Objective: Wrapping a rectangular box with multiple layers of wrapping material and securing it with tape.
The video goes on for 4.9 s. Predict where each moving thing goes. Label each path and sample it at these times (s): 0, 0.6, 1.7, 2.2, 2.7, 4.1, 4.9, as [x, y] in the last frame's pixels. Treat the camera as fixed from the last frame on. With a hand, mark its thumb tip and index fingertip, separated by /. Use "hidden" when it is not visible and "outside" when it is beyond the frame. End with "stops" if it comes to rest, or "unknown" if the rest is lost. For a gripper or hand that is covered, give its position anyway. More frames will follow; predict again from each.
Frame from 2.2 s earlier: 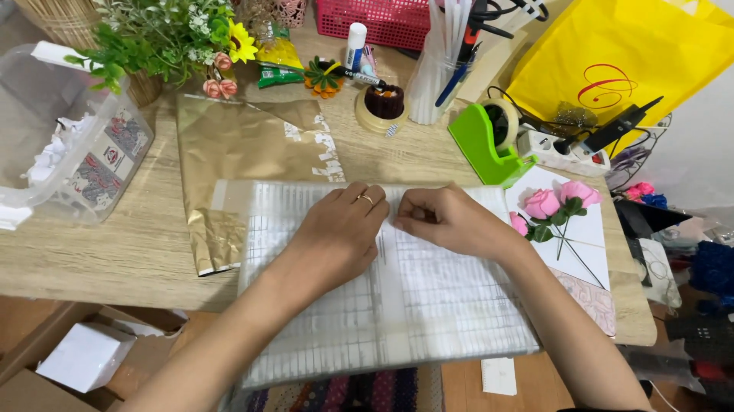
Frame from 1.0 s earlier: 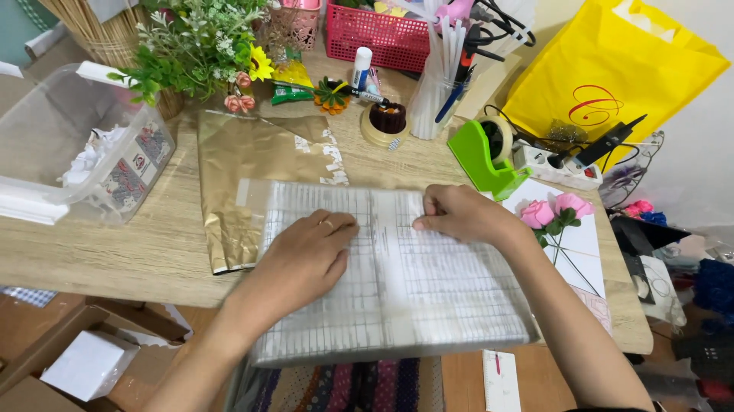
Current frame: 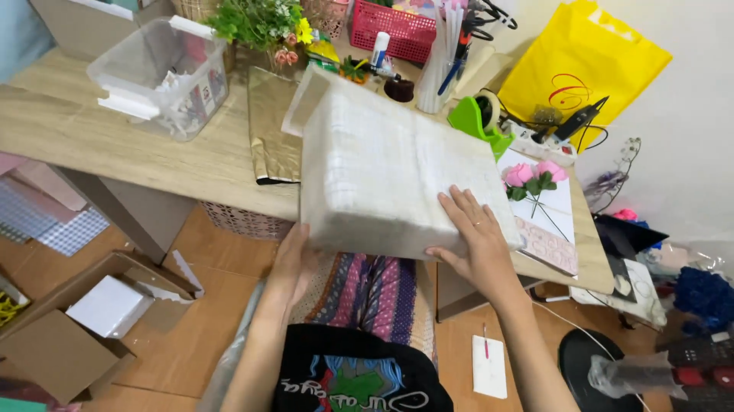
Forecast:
box wrapped in white paper: [396, 172] [448, 159] [451, 171] [442, 172] [433, 170] [442, 176] [439, 321]
left hand: [309, 212]/[312, 203] [420, 276]/[392, 213] [421, 132]/[396, 36] [423, 105]/[420, 34] [427, 48]/[428, 25] [429, 37]/[443, 47] [426, 220]/[445, 174]
right hand: [429, 252]/[439, 194] [433, 267]/[449, 246] [522, 89]/[523, 57] [528, 57]/[522, 38] [520, 55]/[520, 30] [525, 61]/[513, 66] [530, 250]/[544, 176]

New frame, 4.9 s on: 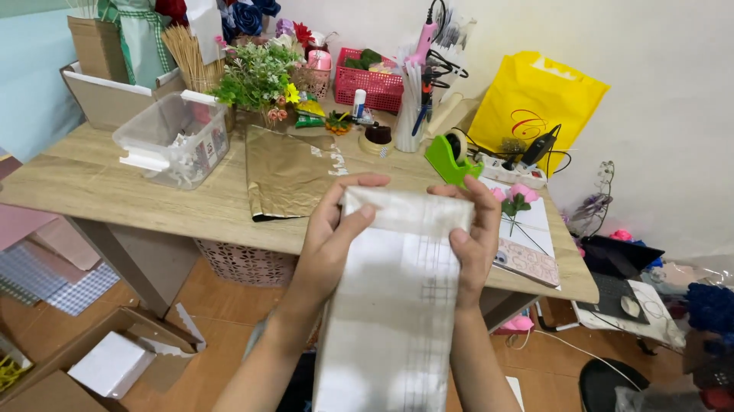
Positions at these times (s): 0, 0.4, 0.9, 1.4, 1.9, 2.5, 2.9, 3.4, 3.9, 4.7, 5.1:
box wrapped in white paper: [392, 303] [400, 333] [399, 324] [395, 287] [410, 244] [420, 235] [418, 239] [417, 234] [413, 222] [384, 235] [378, 237]
piece of clear tape: hidden hidden hidden hidden hidden hidden [483, 155] [485, 171] [466, 168] [381, 208] [364, 203]
left hand: [371, 218]/[384, 181] [369, 267]/[380, 238] [379, 238]/[383, 226] [374, 229]/[378, 219] [390, 224]/[409, 212] [405, 243]/[421, 223] [404, 249]/[421, 228] [406, 242]/[420, 224] [406, 230]/[420, 208] [361, 205]/[367, 188] [358, 196]/[361, 179]
right hand: [457, 235]/[468, 180] [462, 289]/[446, 241] [447, 257]/[438, 235] [428, 243]/[421, 229] [430, 235]/[413, 213] [485, 152]/[485, 153] [482, 150]/[484, 145] [487, 174]/[489, 175] [470, 166]/[469, 164] [388, 209]/[390, 212] [375, 213]/[375, 220]

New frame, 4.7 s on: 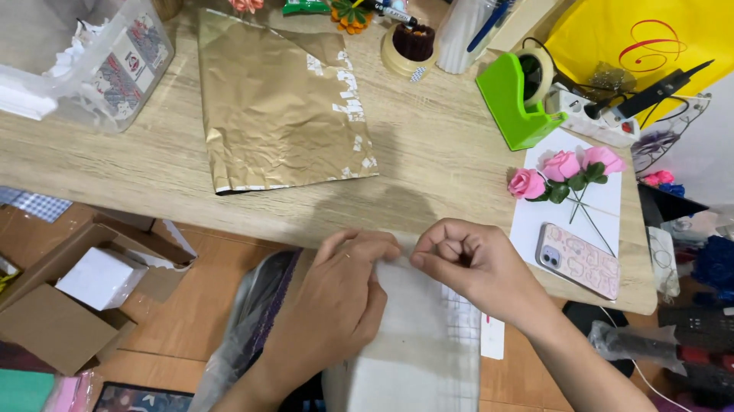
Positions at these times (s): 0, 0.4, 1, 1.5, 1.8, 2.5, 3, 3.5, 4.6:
box wrapped in white paper: [411, 338] [400, 342] [401, 344] [402, 337] [403, 333] [414, 394] outside outside [268, 350]
piece of clear tape: [406, 254] [379, 257] [384, 254] [399, 255] hidden hidden hidden hidden hidden
left hand: [375, 278]/[389, 252] [371, 257]/[379, 228] [377, 263]/[388, 198] [374, 262]/[396, 209] [368, 260]/[393, 209] [467, 317]/[515, 296] [476, 343]/[504, 329] [470, 362]/[504, 330] [136, 336]/[148, 271]
right hand: [417, 260]/[421, 266] [395, 265]/[395, 275] [400, 266]/[392, 266] [421, 267]/[432, 242] [449, 276]/[477, 253] [553, 319]/[535, 258] [497, 363]/[481, 333] [521, 319]/[501, 263] [397, 313]/[394, 300]

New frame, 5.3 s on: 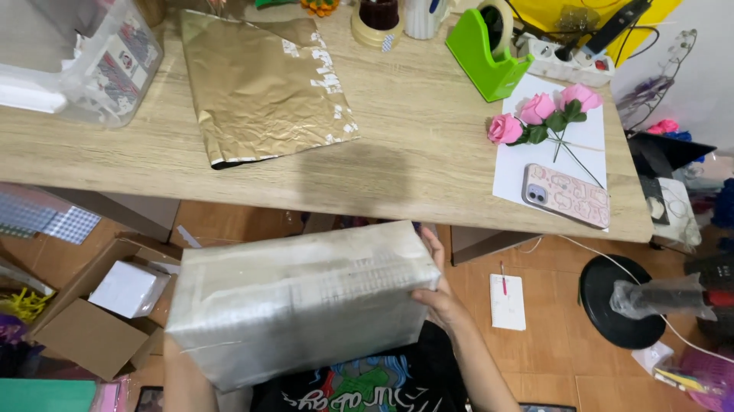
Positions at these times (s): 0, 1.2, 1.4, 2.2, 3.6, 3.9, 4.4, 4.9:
box wrapped in white paper: [304, 300] [360, 295] [375, 294] [369, 247] [316, 215] [316, 215] hidden hidden
gold and black wrapping sheet: [264, 89] [273, 84] [249, 120] [347, 131] [488, 27] [353, 70] [330, 183] [334, 203]
left hand: [211, 276]/[220, 255] [214, 138]/[215, 118] [90, 118]/[125, 101] [268, 222]/[285, 196] [195, 174]/[96, 92] [101, 135]/[148, 167] [142, 231]/[170, 254] [118, 166]/[145, 168]
right hand: [405, 292]/[425, 233] [462, 296]/[471, 228] [507, 282]/[503, 229] [450, 132]/[482, 100] [565, 112]/[559, 92] [554, 130]/[556, 118] [497, 197]/[499, 181] [516, 183]/[498, 185]

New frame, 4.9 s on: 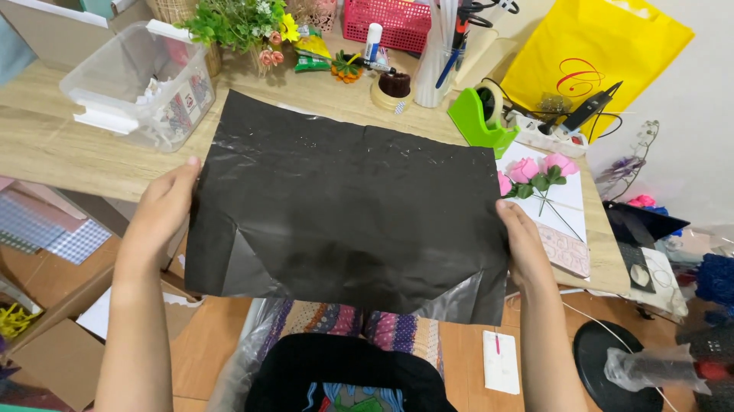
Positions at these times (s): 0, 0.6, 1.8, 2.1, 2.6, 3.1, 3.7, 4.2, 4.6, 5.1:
box wrapped in white paper: hidden hidden [367, 128] [368, 128] [372, 122] [401, 120] [379, 134] [379, 151] stops
gold and black wrapping sheet: [350, 215] [357, 214] [345, 235] [346, 232] [345, 216] [337, 190] [295, 164] [286, 190] [286, 185] [293, 186]
left hand: [191, 162]/[203, 170] [239, 107]/[232, 117] [252, 144]/[255, 163] [253, 147]/[253, 163] [262, 127]/[263, 140] [360, 89]/[312, 70] [319, 65]/[313, 65] [321, 64]/[316, 72] stops
right hand: [502, 205]/[488, 209] [496, 155]/[489, 169] [467, 193]/[460, 200] [459, 193]/[455, 197] [453, 185]/[455, 160] [462, 210]/[467, 189] [402, 224]/[415, 199] [504, 141]/[504, 131] [496, 118]/[505, 111] [499, 106]/[511, 98]

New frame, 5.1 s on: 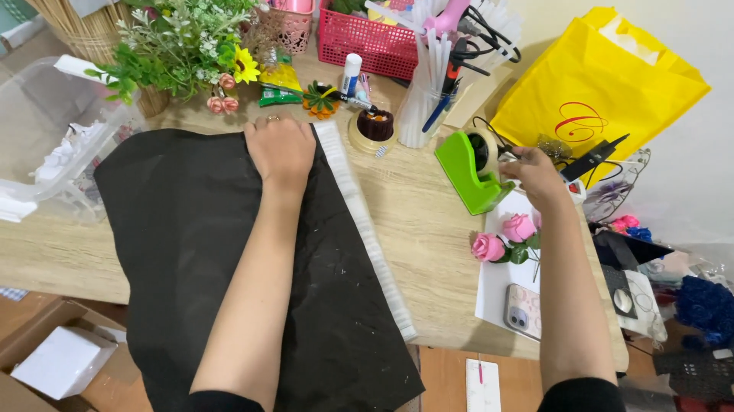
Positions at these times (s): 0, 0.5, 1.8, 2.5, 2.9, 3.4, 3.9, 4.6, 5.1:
box wrapped in white paper: [361, 229] [365, 231] [365, 239] [381, 283] [384, 285] [370, 258] [375, 259] [376, 264] [376, 267]
gold and black wrapping sheet: [252, 269] [262, 273] [264, 278] [260, 279] [270, 277] [266, 280] [273, 276] stops
piece of clear tape: [500, 165] [504, 199] [475, 173] [321, 195] [326, 195] [352, 205] [350, 209] [345, 211] [341, 209]
left hand: [294, 120]/[287, 130] [295, 123]/[289, 128] [300, 128]/[292, 124] [310, 132]/[307, 124] [322, 189]/[325, 170] [343, 214]/[320, 174] [353, 256]/[321, 170] stops
right hand: [500, 165]/[513, 151] [509, 202]/[511, 208] [487, 162]/[483, 166] [327, 198]/[328, 203] [332, 197]/[334, 202] [356, 201]/[361, 207] [359, 208]/[358, 215] [353, 208]/[353, 216] [345, 210]/[356, 218]

